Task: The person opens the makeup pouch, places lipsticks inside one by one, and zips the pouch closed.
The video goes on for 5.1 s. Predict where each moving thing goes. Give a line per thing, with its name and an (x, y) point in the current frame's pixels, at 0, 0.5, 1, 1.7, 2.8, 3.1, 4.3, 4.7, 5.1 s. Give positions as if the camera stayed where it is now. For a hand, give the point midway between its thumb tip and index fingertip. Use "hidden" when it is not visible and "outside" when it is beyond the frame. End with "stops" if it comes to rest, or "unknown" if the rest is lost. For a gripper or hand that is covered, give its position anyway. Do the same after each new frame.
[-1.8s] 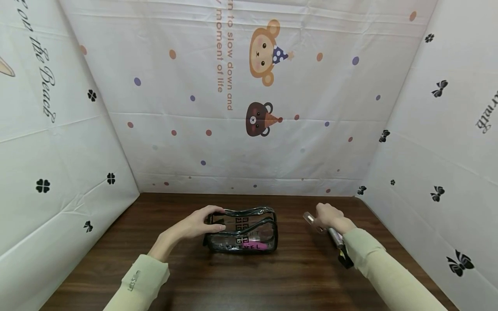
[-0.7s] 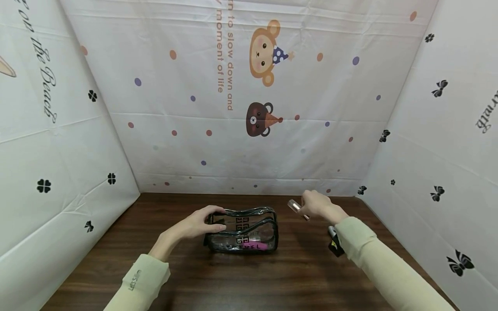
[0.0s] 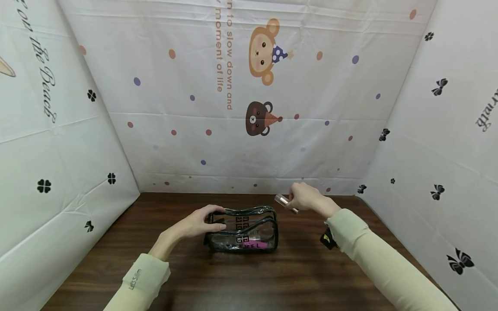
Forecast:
rose-gold lipstick: (286, 203) (277, 201) (263, 203) (246, 211) (247, 233) stops
silver lipstick: hidden hidden hidden hidden hidden hidden (329, 234) (326, 233) (318, 225)
right hand: (292, 209) (283, 207) (269, 208) (252, 216) (259, 210) (293, 207) (335, 237) (330, 235) (322, 229)

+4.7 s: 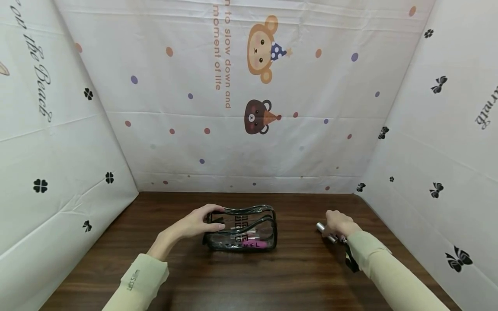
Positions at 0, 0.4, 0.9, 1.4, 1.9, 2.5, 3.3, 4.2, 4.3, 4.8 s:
silver lipstick: (325, 232) (317, 224) (308, 215) (298, 207) (287, 202) (274, 200) (256, 205) (246, 216) (245, 217) (249, 237)
right hand: (329, 234) (321, 228) (311, 219) (302, 212) (291, 209) (277, 206) (258, 210) (250, 221) (250, 222) (250, 225)

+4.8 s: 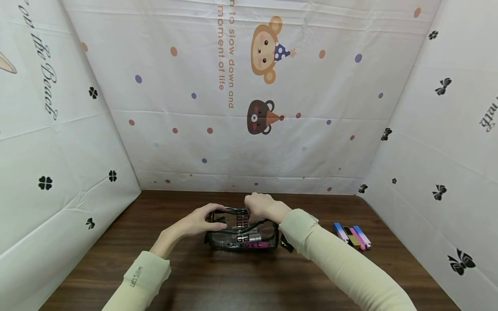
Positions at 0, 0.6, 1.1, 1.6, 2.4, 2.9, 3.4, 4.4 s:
blue and pink gradient lipstick: (342, 233) (342, 233) (342, 233) (342, 234) (334, 232) (329, 227) (323, 223) (310, 213)
right hand: (252, 225) (289, 206) (337, 225) (346, 234) (341, 235) (337, 231) (329, 227) (316, 219)

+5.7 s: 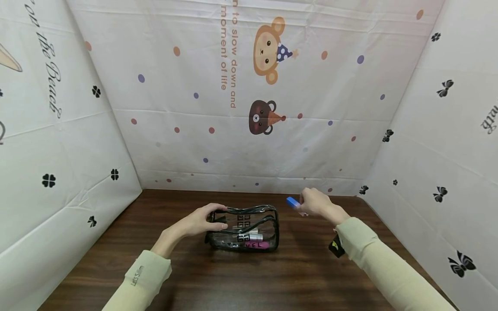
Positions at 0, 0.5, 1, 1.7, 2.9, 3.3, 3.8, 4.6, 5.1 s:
blue and pink gradient lipstick: (296, 206) (287, 203) (277, 200) (257, 200) (235, 217) (232, 222) (236, 240) stops
right hand: (302, 211) (293, 209) (283, 205) (262, 205) (238, 222) (234, 227) (241, 217) (330, 217) (351, 231)

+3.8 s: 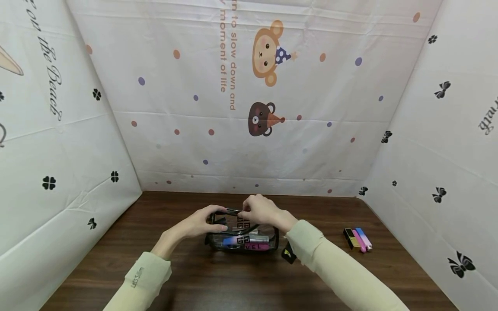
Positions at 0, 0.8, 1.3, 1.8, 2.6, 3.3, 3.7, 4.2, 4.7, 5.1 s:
black and gold lipstick: (351, 238) (351, 238) (351, 238) (350, 238) (340, 232) (329, 224) (323, 220) (318, 217) (310, 214) (303, 210)
right hand: (241, 219) (329, 218) (351, 232) (356, 241) (349, 235) (336, 227) (328, 223) (322, 220) (316, 216) (308, 213)

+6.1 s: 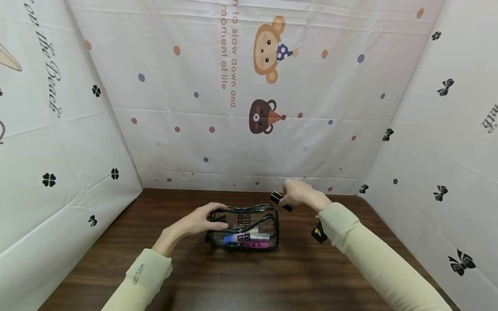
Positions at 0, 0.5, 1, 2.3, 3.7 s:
black and gold lipstick: (281, 201) (266, 200) (253, 206) (252, 231) (252, 231)
right hand: (286, 205) (271, 204) (258, 209) (269, 207) (360, 242)

